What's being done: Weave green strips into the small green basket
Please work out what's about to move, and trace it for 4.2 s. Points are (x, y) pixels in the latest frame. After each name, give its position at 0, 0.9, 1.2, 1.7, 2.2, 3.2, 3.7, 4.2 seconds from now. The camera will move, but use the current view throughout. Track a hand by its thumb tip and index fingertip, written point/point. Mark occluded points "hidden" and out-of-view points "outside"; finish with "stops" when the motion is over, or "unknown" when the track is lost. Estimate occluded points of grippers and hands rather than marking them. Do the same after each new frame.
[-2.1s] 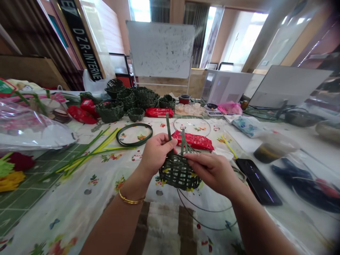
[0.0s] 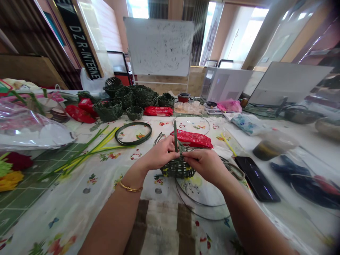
small green woven basket: (178, 164) (185, 168) (187, 167) (187, 164) (195, 169) (195, 166) (196, 166) (197, 178)
long thin green weaving strips: (203, 194) (208, 188) (208, 188) (211, 185) (216, 179) (220, 186) (223, 189) (225, 199)
right hand: (186, 158)/(181, 156) (198, 168)/(202, 177) (202, 162)/(202, 162) (211, 165)/(207, 166) (204, 157)/(203, 157) (210, 167)/(204, 150) (216, 159)/(208, 151) (212, 159)/(205, 162)

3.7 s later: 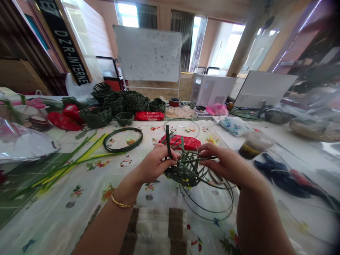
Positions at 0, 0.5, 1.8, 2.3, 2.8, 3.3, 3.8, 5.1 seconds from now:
small green woven basket: (184, 169) (184, 181) (184, 179) (178, 170) (169, 176) (168, 174) (173, 163) (174, 180)
long thin green weaving strips: (209, 188) (210, 198) (207, 196) (199, 186) (197, 192) (196, 186) (195, 184) (205, 182)
left hand: (175, 160)/(176, 162) (177, 169)/(178, 172) (177, 167)/(178, 167) (175, 161)/(176, 160) (171, 152)/(169, 151) (172, 160)/(170, 144) (175, 160)/(172, 157) (169, 193)/(169, 191)
right hand: (202, 161)/(195, 154) (197, 161)/(192, 164) (193, 161)/(185, 155) (196, 158)/(186, 156) (185, 167)/(177, 162) (186, 168)/(181, 169) (179, 167)/(182, 169) (180, 213)/(181, 175)

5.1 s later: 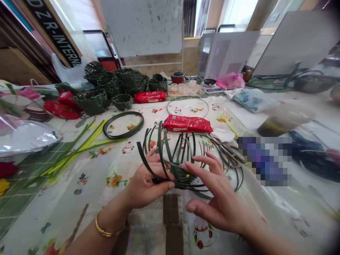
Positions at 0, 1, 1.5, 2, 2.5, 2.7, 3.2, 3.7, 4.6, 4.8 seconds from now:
long thin green weaving strips: (219, 174) (220, 165) (220, 167) (219, 165) (218, 164) (214, 165) (218, 163) (222, 163) (217, 168) (217, 166)
left hand: (172, 183)/(173, 182) (176, 177)/(176, 177) (175, 174)/(174, 173) (177, 175)/(177, 176) (175, 171)/(172, 172) (172, 168)/(169, 166) (175, 176)/(175, 175) (178, 183)/(179, 182) (175, 180)/(175, 180) (178, 183)/(179, 182)
right hand: (187, 210)/(187, 165) (183, 180)/(184, 180) (185, 179)/(186, 171) (192, 175)/(190, 173) (195, 176)/(190, 172) (199, 172)/(192, 165) (194, 178)/(191, 177) (190, 185)/(183, 183) (195, 190)/(195, 195) (198, 189)/(199, 195)

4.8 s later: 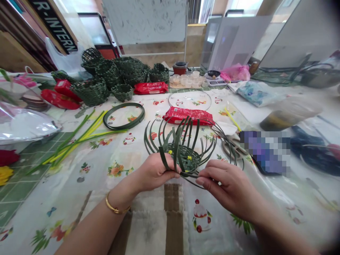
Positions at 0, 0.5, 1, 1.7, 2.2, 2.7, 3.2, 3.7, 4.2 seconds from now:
small green woven basket: (180, 157) (178, 156) (174, 153) (175, 156) (175, 156) (176, 150) stops
long thin green weaving strips: (219, 157) (216, 145) (213, 142) (211, 146) (211, 150) (219, 162) (217, 151) (220, 149) (219, 148)
left hand: (179, 173)/(180, 172) (178, 170)/(177, 169) (175, 166)/(178, 165) (182, 175)/(182, 181) (178, 178)/(183, 182) (175, 167)/(177, 166) (175, 167)/(178, 167) (179, 168)/(181, 170) (178, 167)/(179, 166)
right hand: (199, 178)/(200, 184) (197, 174)/(197, 174) (206, 180)/(204, 179) (200, 157)/(194, 159) (182, 135)/(187, 138) (225, 146)/(220, 147) (224, 183)/(217, 174) (187, 173)/(185, 166) (188, 168)/(196, 177)

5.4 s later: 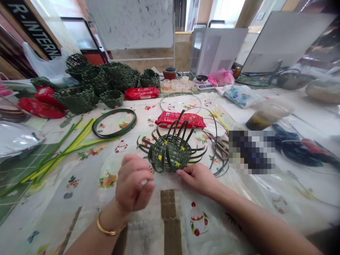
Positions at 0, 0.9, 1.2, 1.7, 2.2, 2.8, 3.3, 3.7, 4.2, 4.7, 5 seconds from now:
small green woven basket: (170, 153) (172, 151) (169, 151) (168, 151) (171, 148) (169, 148) (167, 147) (172, 152) (170, 153) (172, 154) (177, 162)
long thin green weaving strips: (212, 145) (212, 143) (210, 142) (207, 139) (211, 142) (212, 144) (207, 141) (209, 150) (212, 148) (210, 145) (229, 142)
left hand: (157, 179)/(156, 179) (175, 174)/(176, 168) (176, 179)/(181, 171) (172, 174)/(179, 168) (173, 168)/(179, 166) (173, 164)/(177, 163) (170, 162)/(173, 161) (172, 166)/(176, 163) (172, 169)/(174, 169) (174, 172)/(177, 172) (180, 188)/(188, 182)
right hand: (179, 171)/(187, 183) (180, 172)/(185, 183) (181, 171)/(188, 184) (181, 172)/(186, 184) (181, 168)/(185, 179) (189, 163)/(187, 163) (194, 160)/(191, 160) (193, 162)/(187, 161) (194, 166)/(186, 161) (204, 164)/(198, 166) (216, 166)/(206, 165)

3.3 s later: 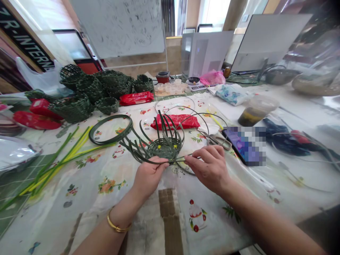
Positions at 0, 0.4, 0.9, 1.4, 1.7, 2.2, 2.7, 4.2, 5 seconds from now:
small green woven basket: (162, 149) (167, 153) (165, 154) (168, 155) (172, 162) (171, 162) (167, 155) (167, 160) (163, 153)
long thin green weaving strips: (199, 140) (202, 148) (205, 146) (203, 143) (218, 139) (212, 143) (208, 144) (212, 154) (204, 151)
left hand: (166, 163)/(169, 161) (168, 166)/(171, 163) (168, 169)/(171, 169) (170, 172)/(173, 171) (176, 186)/(184, 180) (176, 182)/(180, 181) (169, 169)/(172, 169) (168, 169)/(170, 170) (161, 162)/(161, 167)
right hand: (188, 158)/(185, 159) (188, 160)/(183, 161) (189, 165)/(181, 160) (198, 161)/(193, 164) (207, 162)/(198, 162) (207, 151)/(198, 150) (207, 155)/(204, 154) (182, 168)/(188, 174) (173, 168)/(178, 174)

